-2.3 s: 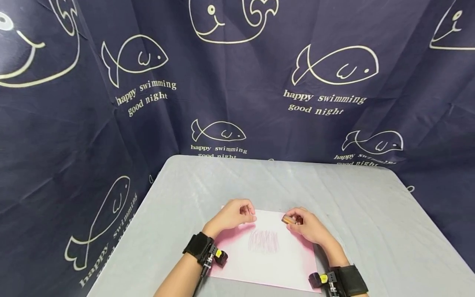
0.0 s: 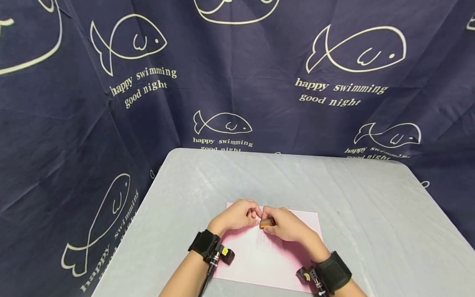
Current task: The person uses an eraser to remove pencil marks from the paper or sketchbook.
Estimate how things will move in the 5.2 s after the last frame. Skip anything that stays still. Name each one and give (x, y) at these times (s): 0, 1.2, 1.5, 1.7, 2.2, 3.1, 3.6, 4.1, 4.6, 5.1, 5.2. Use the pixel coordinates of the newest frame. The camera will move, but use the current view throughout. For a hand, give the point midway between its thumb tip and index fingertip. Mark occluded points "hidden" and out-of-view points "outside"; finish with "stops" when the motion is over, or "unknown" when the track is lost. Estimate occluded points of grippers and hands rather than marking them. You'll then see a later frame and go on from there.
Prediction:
small brown and orange eraser: (266, 223) (266, 226) (270, 225) (278, 223) (274, 223) (268, 223) (278, 222) (276, 221) (274, 220) (268, 222) (269, 222)
right hand: (263, 229) (260, 230) (265, 231) (274, 230) (288, 232) (262, 229) (274, 230) (287, 231) (268, 227) (262, 228) (264, 228)

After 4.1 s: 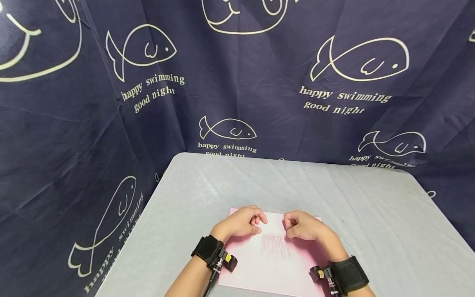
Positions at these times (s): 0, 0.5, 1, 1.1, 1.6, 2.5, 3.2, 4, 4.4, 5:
small brown and orange eraser: (279, 226) (277, 225) (271, 227) (273, 227) hidden hidden (268, 227) (270, 225) (264, 235) (272, 225)
right hand: (290, 236) (271, 232) (265, 233) (267, 233) (282, 234) (286, 233) (262, 234) (263, 230) (258, 240) (265, 231)

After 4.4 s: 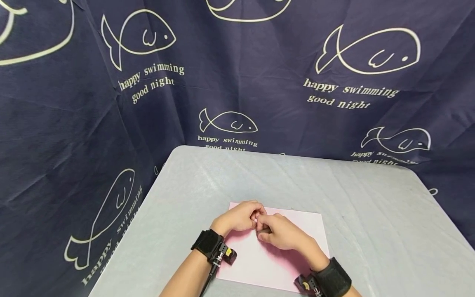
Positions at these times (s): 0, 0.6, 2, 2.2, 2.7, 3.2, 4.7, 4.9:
small brown and orange eraser: (264, 231) (272, 221) (267, 225) (264, 230) (273, 220) (265, 226) (273, 220) (270, 224)
right hand: (258, 236) (265, 227) (261, 230) (257, 237) (266, 226) (259, 230) (268, 225) (266, 228)

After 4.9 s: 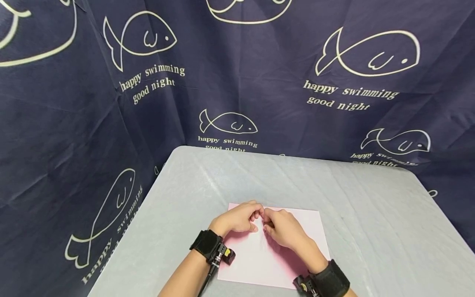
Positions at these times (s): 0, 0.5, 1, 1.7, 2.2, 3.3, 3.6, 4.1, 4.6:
small brown and orange eraser: (269, 224) (264, 230) (272, 221) (276, 219) (264, 230) (265, 229) (263, 232) (277, 219) (273, 222)
right hand: (265, 228) (259, 235) (267, 225) (271, 224) (258, 236) (259, 235) (257, 239) (272, 225) (269, 227)

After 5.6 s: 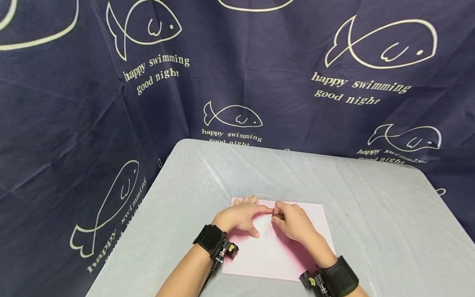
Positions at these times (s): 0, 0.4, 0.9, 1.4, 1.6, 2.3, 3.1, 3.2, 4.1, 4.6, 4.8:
small brown and orange eraser: (278, 216) (268, 227) (276, 219) (276, 218) (272, 221) (281, 216) (269, 226) (272, 223) (269, 226) (280, 215) (277, 216)
right hand: (273, 221) (262, 232) (270, 223) (270, 223) (266, 226) (274, 221) (263, 232) (265, 229) (263, 231) (274, 219) (271, 221)

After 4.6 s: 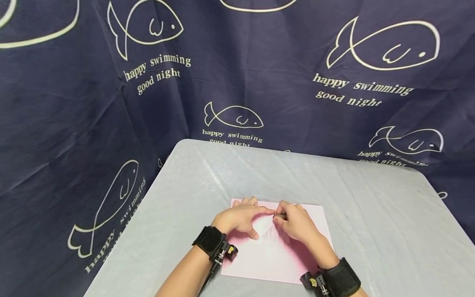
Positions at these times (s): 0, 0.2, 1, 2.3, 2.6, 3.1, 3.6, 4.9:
small brown and orange eraser: (280, 216) (277, 218) (276, 221) (268, 225) (267, 235) (268, 233) (267, 227) (267, 227)
right hand: (274, 220) (271, 223) (270, 225) (262, 231) (261, 242) (261, 241) (261, 232) (260, 234)

